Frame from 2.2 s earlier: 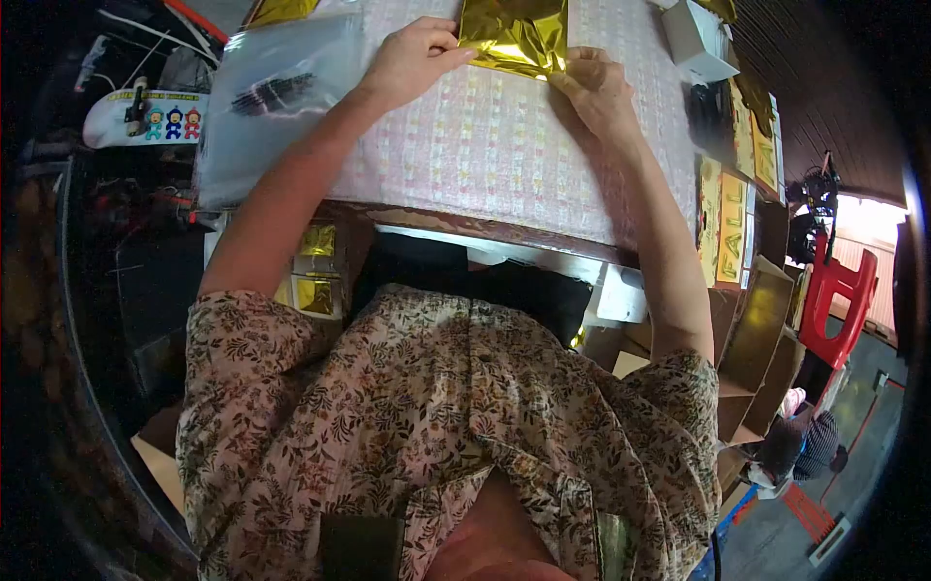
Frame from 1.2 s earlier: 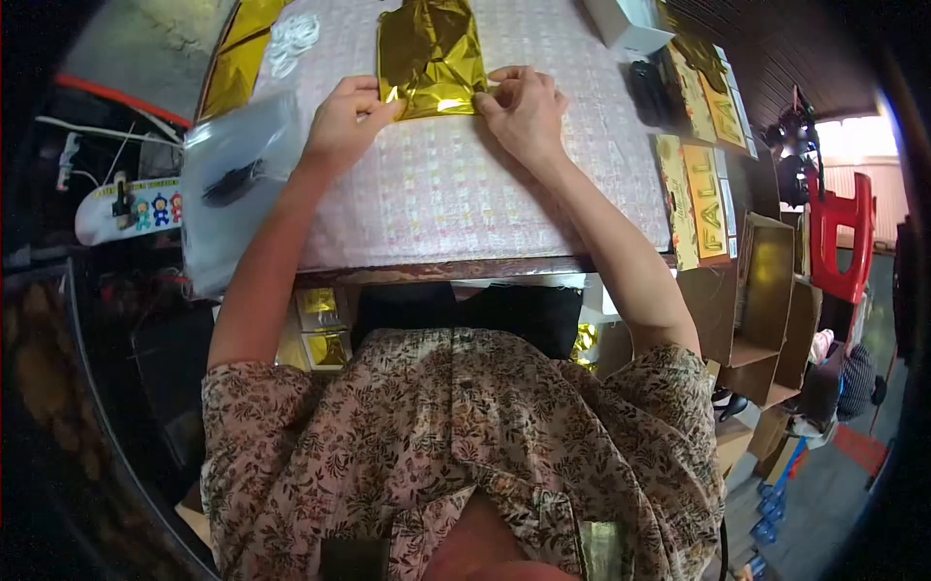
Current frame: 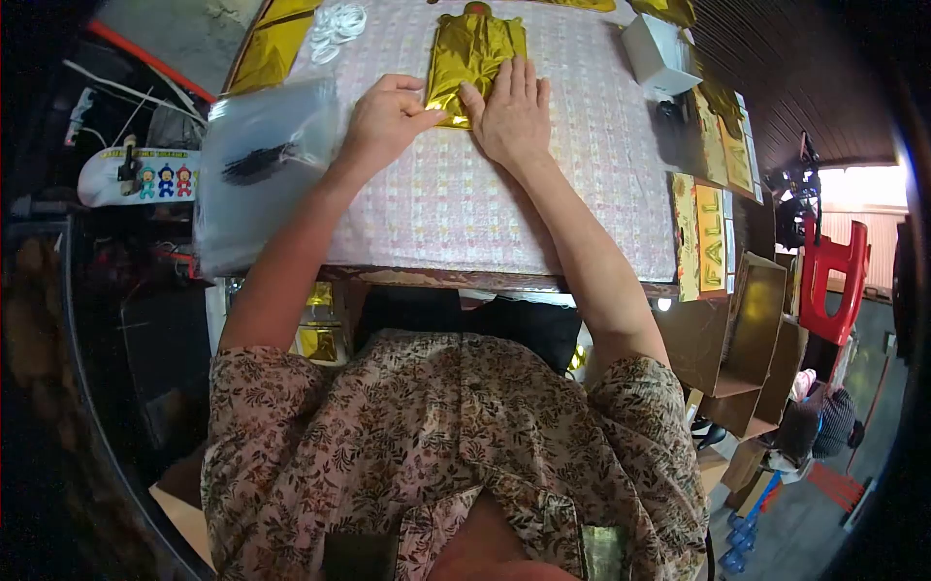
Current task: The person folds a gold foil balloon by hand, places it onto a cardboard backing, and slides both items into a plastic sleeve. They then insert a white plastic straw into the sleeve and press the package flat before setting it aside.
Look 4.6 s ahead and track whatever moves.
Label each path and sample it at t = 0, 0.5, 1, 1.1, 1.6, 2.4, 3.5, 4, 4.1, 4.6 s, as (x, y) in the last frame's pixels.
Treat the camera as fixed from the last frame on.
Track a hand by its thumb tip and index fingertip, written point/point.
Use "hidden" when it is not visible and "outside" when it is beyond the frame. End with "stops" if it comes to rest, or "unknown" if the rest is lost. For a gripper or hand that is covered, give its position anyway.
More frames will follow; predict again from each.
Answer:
gold foil balloon: (474, 67) (480, 66) (476, 65) (476, 66) (478, 74) (477, 83) (456, 33) (494, 153) (499, 162) (505, 164)
left hand: (438, 119)/(420, 118) (460, 109)/(464, 66) (464, 124)/(464, 75) (466, 125)/(464, 77) (467, 126)/(465, 79) (466, 126)/(457, 57) (385, 57)/(370, 4) (547, 570)/(571, 556) (540, 545)/(571, 534) (533, 105)/(558, 94)
right hand: (463, 89)/(511, 58) (464, 90)/(510, 59) (477, 62)/(513, 42) (483, 51)/(517, 33) (492, 51)/(507, 24) (499, 76)/(510, 54) (543, 62)/(541, 46) (553, 186)/(544, 172) (555, 191)/(547, 175) (562, 191)/(556, 175)

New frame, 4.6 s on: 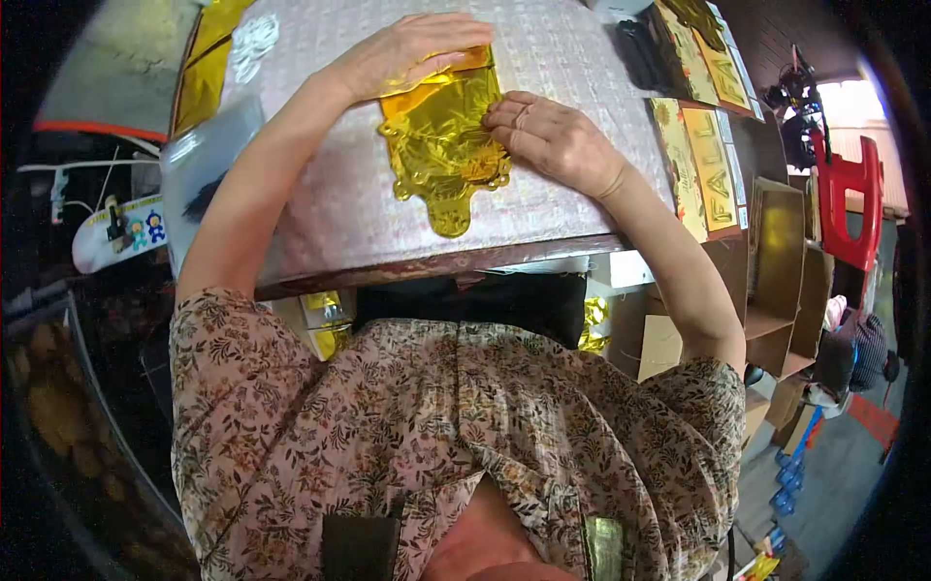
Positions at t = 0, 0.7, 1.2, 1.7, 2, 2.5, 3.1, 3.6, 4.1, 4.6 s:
gold foil balloon: (442, 131) (450, 129) (444, 132) (445, 114) (443, 113) (446, 113) (442, 112) (444, 120) stops
left hand: (459, 58)/(487, 38) (452, 64)/(477, 50) (440, 45)/(456, 32) (368, 55)/(371, 46) (372, 46)/(372, 45) (369, 47)/(373, 47) (360, 45)/(370, 40) (456, 87)/(485, 53) (453, 97)/(486, 55) (456, 97)/(485, 64)
right hand: (515, 145)/(502, 129) (527, 141)/(518, 129) (508, 98)/(474, 79) (499, 103)/(477, 83) (481, 106)/(473, 81) (481, 109)/(475, 82) (483, 106)/(478, 80) (484, 108)/(478, 77) (543, 87)/(520, 61) (505, 47)/(485, 22)

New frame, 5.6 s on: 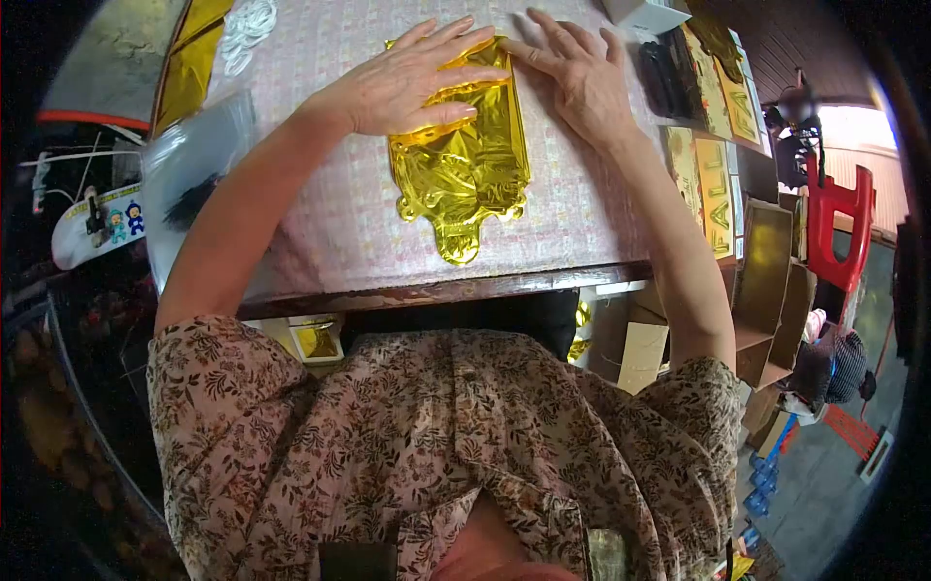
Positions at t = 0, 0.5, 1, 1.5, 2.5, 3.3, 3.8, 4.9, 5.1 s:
gold foil balloon: (458, 135) (458, 137) (455, 141) (458, 141) (456, 95) (454, 129) (451, 101) (449, 82) (451, 82)
left hand: (467, 107)/(504, 72) (469, 110)/(504, 70) (470, 110)/(505, 59) (370, 153)/(411, 133) (414, 130)/(404, 134) (391, 152)/(408, 127) (399, 151)/(407, 130) (408, 118)/(393, 113) (408, 121)/(391, 117)
right hand: (541, 68)/(514, 36) (539, 101)/(519, 73) (532, 124)/(511, 114) (532, 125)/(515, 114) (519, 129)/(523, 114) (524, 132)/(516, 117) (539, 135)/(521, 116) (512, 119)/(523, 117) (510, 122)/(523, 120)

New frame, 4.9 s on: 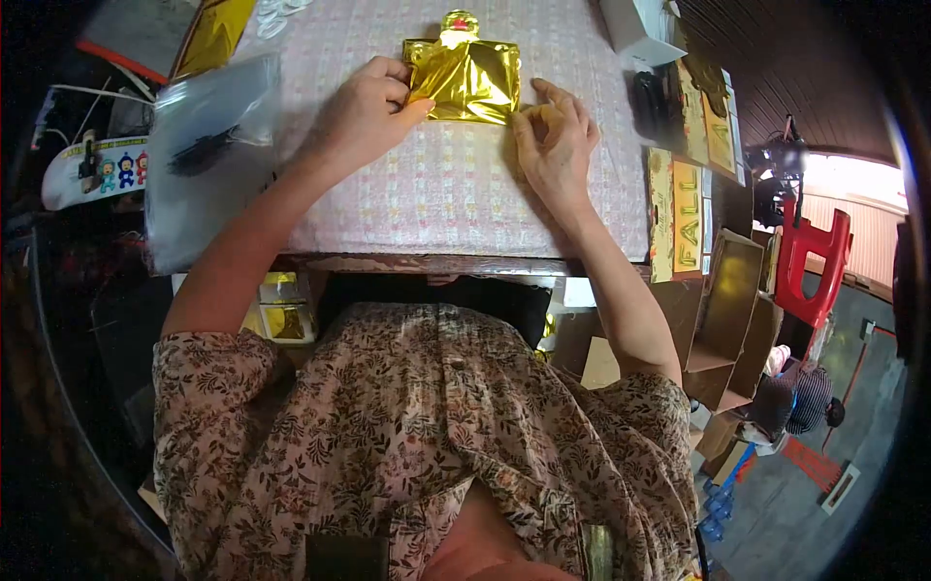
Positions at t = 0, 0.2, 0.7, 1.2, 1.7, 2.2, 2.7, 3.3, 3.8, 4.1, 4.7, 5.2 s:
gold foil balloon: (464, 80) (467, 79) (463, 82) (455, 81) (453, 83) (456, 82) (458, 84) (458, 85) (470, 84) (475, 92) (469, 120) (452, 121)
left hand: (422, 105)/(408, 99) (422, 107)/(407, 102) (421, 101)/(403, 101) (419, 104)/(395, 111) (408, 102)/(383, 118) (417, 93)/(425, 41) (423, 108)/(444, 61) (430, 113)/(447, 67) (437, 116)/(458, 44) (470, 134)/(445, 10) (499, 206)/(534, 167) (496, 190)/(507, 172)
right hand: (514, 120)/(523, 120) (512, 122)/(523, 123) (515, 120)/(536, 84) (458, 149)/(487, 85) (458, 147)/(488, 87) (459, 147)/(488, 87) (458, 148)/(488, 87) (487, 108)/(518, 60) (489, 137)/(528, 47) (496, 155)/(524, 66) (509, 150)/(507, 112) (509, 151)/(517, 125)

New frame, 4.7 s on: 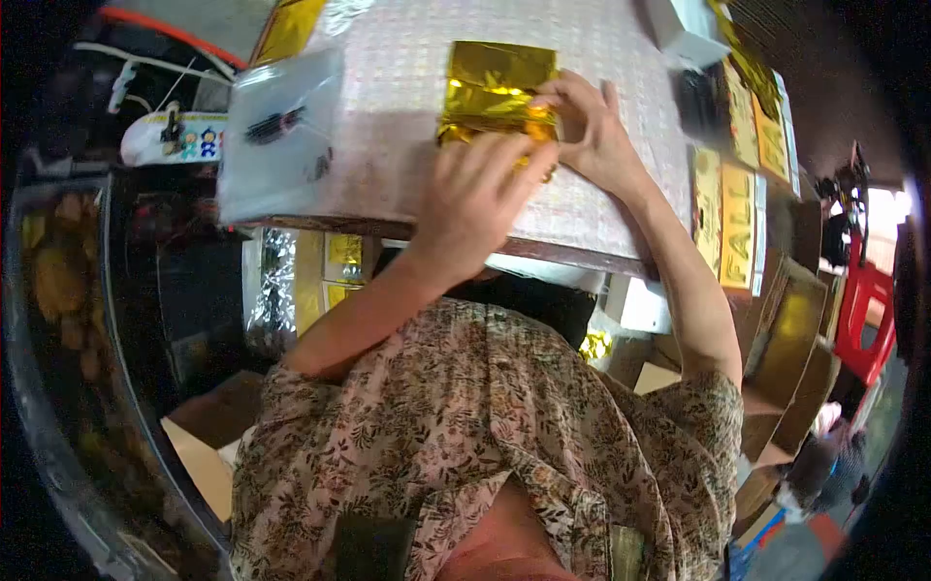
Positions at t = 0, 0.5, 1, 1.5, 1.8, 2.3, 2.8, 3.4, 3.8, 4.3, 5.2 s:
gold foil balloon: (498, 105) (485, 107) (496, 103) (501, 95) (497, 103) (499, 104) (500, 95) (498, 96) (500, 93) (512, 96) (517, 122)
left hand: (520, 184)/(549, 144) (521, 171)/(532, 153) (514, 173)/(528, 145) (499, 147)/(483, 144) (468, 178)/(470, 138) (479, 174)/(466, 133) (502, 129)/(477, 143) (500, 131)/(477, 143) (500, 151)/(500, 120) (497, 139)/(487, 134) (523, 126)/(513, 117)
right hand: (545, 139)/(542, 101) (544, 139)/(549, 113) (546, 146)/(544, 133) (542, 136)/(542, 126) (542, 138)/(539, 127) (541, 138)/(538, 126) (539, 140)/(539, 130) (531, 154)/(531, 136) (535, 159)/(531, 136) (541, 158)/(543, 142) (552, 163)/(560, 160)

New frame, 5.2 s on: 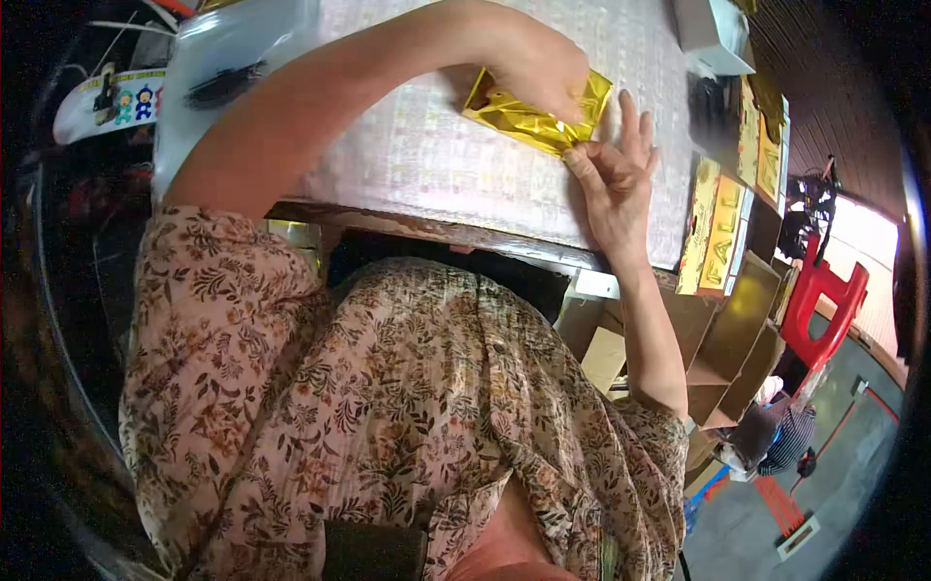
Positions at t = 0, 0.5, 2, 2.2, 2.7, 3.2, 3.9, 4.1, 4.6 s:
gold foil balloon: (538, 107) (537, 85) (546, 105) (549, 100) (534, 96) (547, 101) stops
left hand: (559, 123)/(536, 102) (489, 122)/(461, 105) (512, 112)/(551, 80) (510, 112)/(549, 78) outside (712, 67)/(740, 73) (518, 109)/(561, 86) (506, 116)/(554, 79) (504, 115)/(546, 81)
right hand: (567, 157)/(573, 153) (569, 155)/(571, 151) (577, 170)/(586, 155) (489, 177)/(533, 114) (497, 176)/(538, 117) (498, 176)/(525, 116) (499, 175)/(542, 118) (502, 173)/(544, 116) (521, 159)/(591, 112)

